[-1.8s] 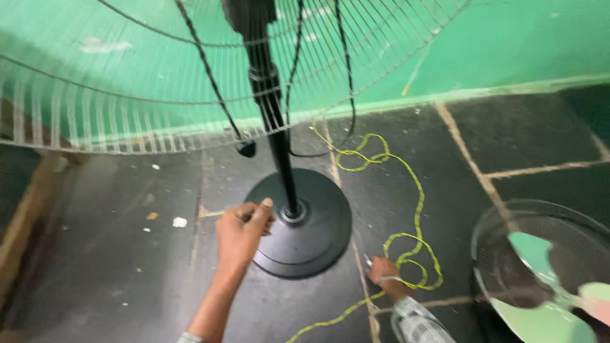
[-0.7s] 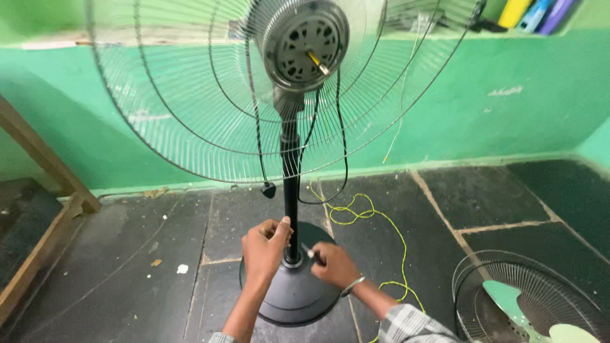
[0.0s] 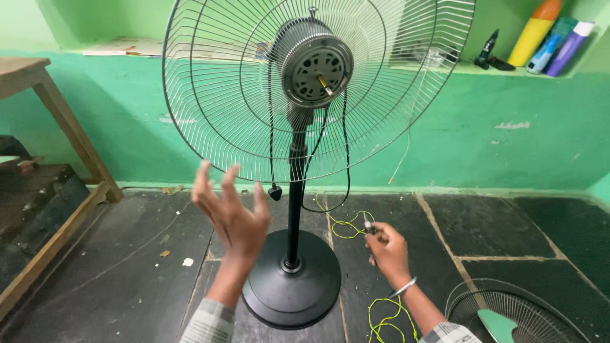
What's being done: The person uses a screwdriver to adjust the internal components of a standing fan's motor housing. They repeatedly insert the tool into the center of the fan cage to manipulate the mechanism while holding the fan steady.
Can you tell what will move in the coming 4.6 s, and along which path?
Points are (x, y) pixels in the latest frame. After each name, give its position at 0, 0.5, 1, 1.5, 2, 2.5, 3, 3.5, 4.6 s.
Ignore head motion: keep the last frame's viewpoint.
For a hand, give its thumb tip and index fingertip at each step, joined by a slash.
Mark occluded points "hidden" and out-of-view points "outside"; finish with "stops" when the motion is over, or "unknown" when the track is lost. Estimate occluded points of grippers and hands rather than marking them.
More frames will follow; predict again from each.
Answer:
black-handled screwdriver: (371, 230) (347, 223) (345, 91) (341, 62) (337, 61) (332, 59) (331, 60) (333, 60) (338, 53)
left hand: (256, 182)/(235, 165) (239, 167)/(182, 136) (236, 171)/(178, 136) (232, 171)/(176, 134) (231, 170)/(174, 134) (232, 171)/(176, 135) (231, 171)/(177, 136) (231, 171)/(176, 136) (236, 172)/(182, 138)
right hand: (367, 236)/(367, 227) (341, 228)/(344, 217) (341, 96)/(347, 79) (336, 66)/(343, 49) (332, 65)/(339, 50) (329, 62)/(338, 56) (330, 64)/(338, 62) (330, 61)/(340, 57) (331, 52)/(350, 58)

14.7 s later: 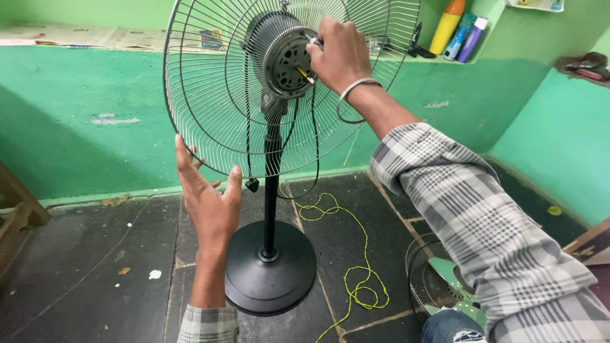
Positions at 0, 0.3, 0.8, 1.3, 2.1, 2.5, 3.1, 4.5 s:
black-handled screwdriver: (316, 43) (312, 44) (310, 44) (313, 43) (341, 83) (340, 83) stops
right hand: (308, 45)/(323, 43) (311, 54)/(322, 43) (315, 55)/(319, 48) (310, 52)/(318, 44) (334, 82)/(339, 81) (333, 80)/(338, 81) (329, 90)/(338, 82) (329, 85)/(339, 79)

